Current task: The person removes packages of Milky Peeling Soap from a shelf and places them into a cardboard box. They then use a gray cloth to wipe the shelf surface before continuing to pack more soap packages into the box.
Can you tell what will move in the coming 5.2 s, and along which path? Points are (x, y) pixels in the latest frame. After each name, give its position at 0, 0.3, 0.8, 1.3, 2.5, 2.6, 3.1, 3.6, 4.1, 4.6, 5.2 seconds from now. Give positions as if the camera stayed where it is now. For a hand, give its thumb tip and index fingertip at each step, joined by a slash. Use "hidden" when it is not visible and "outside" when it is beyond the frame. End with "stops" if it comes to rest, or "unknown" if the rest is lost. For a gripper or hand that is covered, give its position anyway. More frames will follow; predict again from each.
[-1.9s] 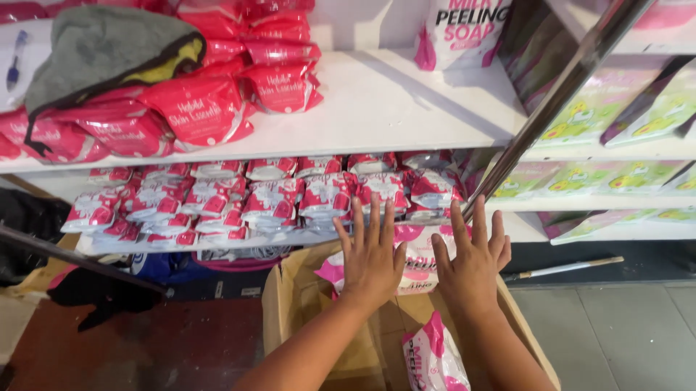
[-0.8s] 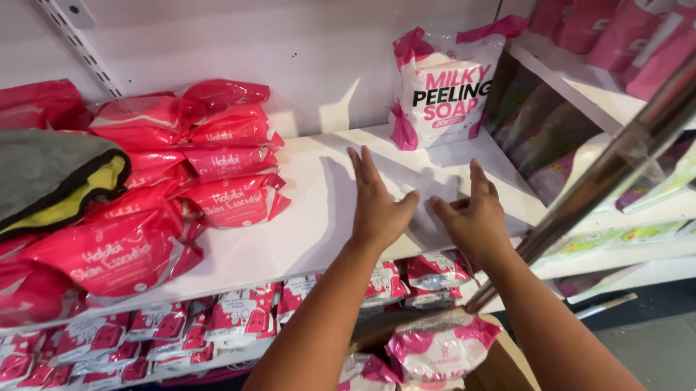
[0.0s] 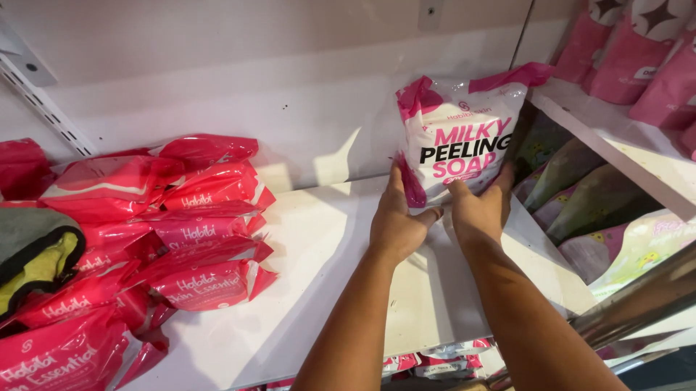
pink and white Milky Peeling Soap pack: (461, 139) (451, 144) (422, 183) (428, 240) outside outside outside outside outside outside outside
left hand: (440, 212)/(393, 157) (435, 200)/(391, 156) (411, 234)/(358, 197) (370, 327)/(377, 265) outside outside outside outside outside outside outside
right hand: (452, 182)/(509, 159) (474, 178)/(503, 160) (476, 228)/(472, 220) (506, 270)/(490, 227) outside outside outside outside outside outside outside

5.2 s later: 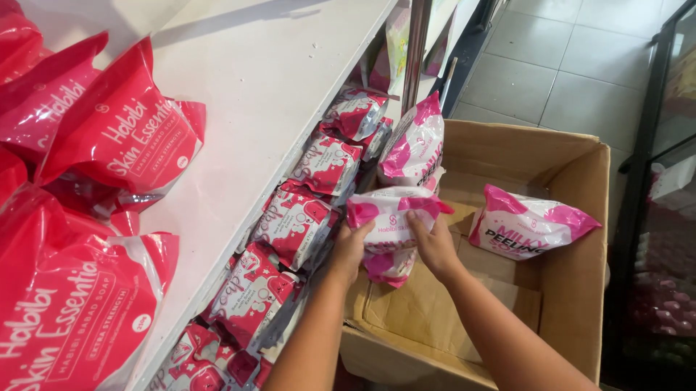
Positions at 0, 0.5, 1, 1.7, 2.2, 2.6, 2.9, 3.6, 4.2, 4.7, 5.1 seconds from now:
pink and white Milky Peeling Soap pack: (394, 217) (380, 232) stops
gray cloth with yellow underside: hidden hidden hidden hidden hidden hidden outside outside (225, 64) outside outside
left hand: (371, 221)/(369, 209) (380, 222)/(354, 189) (411, 244)/(382, 198) unknown
right hand: (411, 213)/(408, 209) (422, 241)/(460, 214) (432, 254)/(451, 202) unknown

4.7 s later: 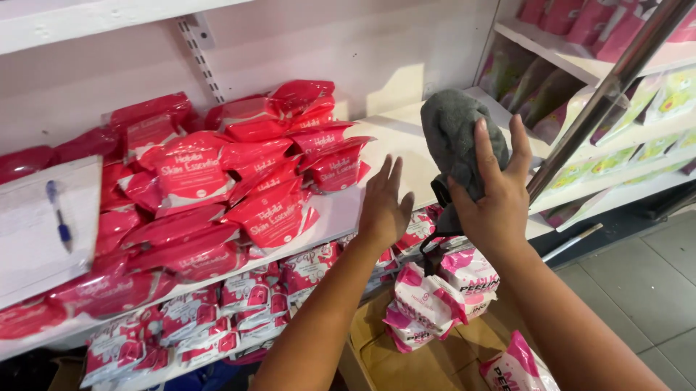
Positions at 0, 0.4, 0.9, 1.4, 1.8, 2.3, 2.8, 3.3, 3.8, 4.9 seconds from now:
gray cloth with yellow underside: (462, 147) (466, 136) (445, 149) (411, 147) (478, 118) (374, 138) (482, 112) (423, 156) (453, 113) (404, 164)
left hand: (411, 197)/(397, 157) (407, 186)/(402, 174) (408, 154)/(397, 144) (400, 158)/(388, 131) (391, 154)/(384, 138) (396, 155)/(379, 120) (394, 162)/(382, 128) (395, 145)/(385, 127) (414, 136)/(384, 119) (411, 137)/(386, 126)
right hand: (451, 183)/(478, 124) (465, 157)/(472, 117) (470, 164)/(461, 139) (423, 164)/(415, 138) (474, 130)/(473, 112) (395, 150)/(382, 127) (472, 122)/(478, 108) (442, 175)/(438, 150) (446, 128)/(450, 103) (415, 181)/(411, 156)

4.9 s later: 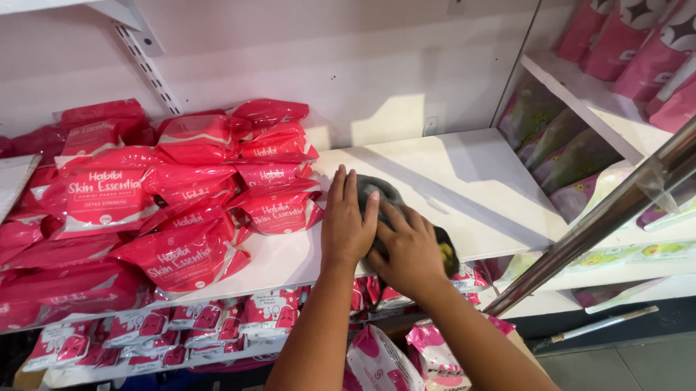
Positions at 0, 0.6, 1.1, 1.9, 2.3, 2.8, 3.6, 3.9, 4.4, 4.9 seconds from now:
gray cloth with yellow underside: (386, 212) (452, 151) (435, 163) (397, 218) (495, 163) (378, 179) (395, 213) (402, 214) (406, 259) outside
left hand: (375, 194)/(350, 171) (381, 194)/(346, 169) (378, 195)/(349, 172) (377, 194)/(352, 178) (383, 196)/(348, 173) (385, 197)/(351, 170) (376, 203)/(361, 180) (377, 222)/(377, 200) (395, 285)/(387, 251) outside
right hand: (372, 252)/(371, 219) (431, 180)/(436, 148) (422, 193)/(426, 160) (399, 257)/(396, 222) (467, 188)/(483, 155) (372, 212)/(362, 184) (368, 257)/(381, 222) (374, 247)/(381, 224) (395, 292)/(397, 271) outside

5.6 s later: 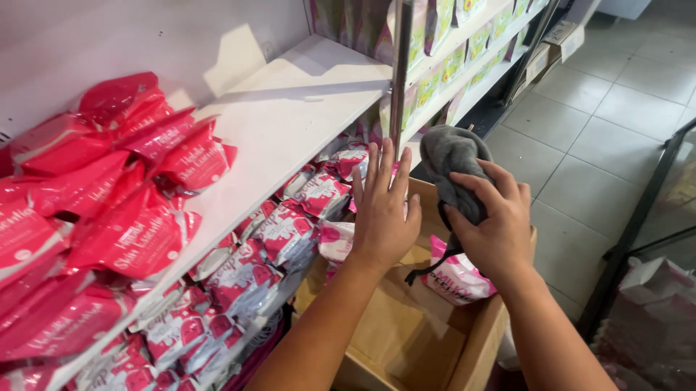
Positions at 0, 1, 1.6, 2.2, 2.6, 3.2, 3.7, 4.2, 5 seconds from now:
gray cloth with yellow underside: (457, 172) (352, 211) (434, 220) (511, 234) (520, 233) (530, 256) (530, 264) (520, 262) (492, 252)
pink and white Milky Peeling Soap pack: (457, 276) (457, 276) (457, 276) (457, 276) (457, 276) (457, 276) (465, 285) (447, 281) (440, 262)
left hand: (415, 198)/(406, 149) (321, 244)/(309, 191) (383, 238)/(370, 176) (458, 240)/(456, 186) (469, 243)/(485, 196) (473, 275)/(489, 245) (463, 272)/(471, 269) (451, 258)/(452, 257) (442, 246)/(434, 248)
right hand: (448, 211)/(454, 176) (347, 255)/(346, 220) (419, 255)/(437, 225) (493, 262)/(516, 238) (495, 258)/(517, 237) (509, 275)/(546, 255) (510, 286)/(550, 268) (498, 287)/(539, 276) (470, 278)/(521, 261)

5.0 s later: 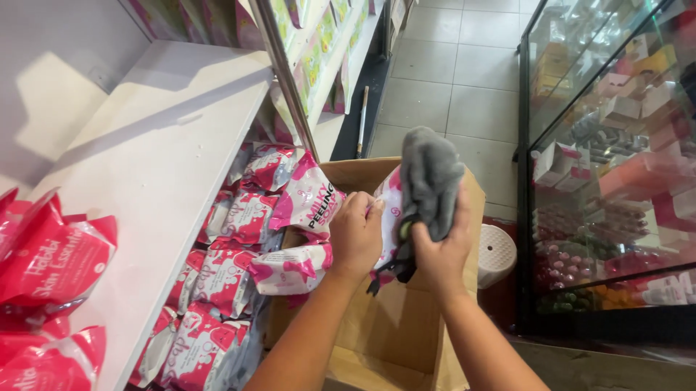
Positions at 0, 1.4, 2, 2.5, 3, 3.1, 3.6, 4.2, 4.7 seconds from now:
gray cloth with yellow underside: (430, 187) (383, 208) (369, 247) (345, 297) (343, 264) (348, 253) (386, 172) (369, 146) (253, 221)
pink and white Milky Peeling Soap pack: (389, 220) (367, 167) (378, 174) (379, 224) (373, 187) (380, 174) (340, 175) (344, 190) (336, 157)
left hand: (380, 203)/(372, 208) (301, 157)/(300, 170) (305, 146)/(302, 159) (305, 159)/(299, 152) (304, 210)/(273, 148) (335, 219)/(279, 147) (314, 182)/(278, 156) (296, 204)/(287, 173) (264, 196)/(276, 175)
right hand: (420, 223)/(459, 184) (369, 234)/(399, 203) (383, 214)/(369, 204) (382, 219)/(364, 208) (404, 215)/(397, 214) (402, 211)/(397, 213) (365, 208)/(389, 177) (358, 166)/(378, 135) (287, 280)/(255, 234)

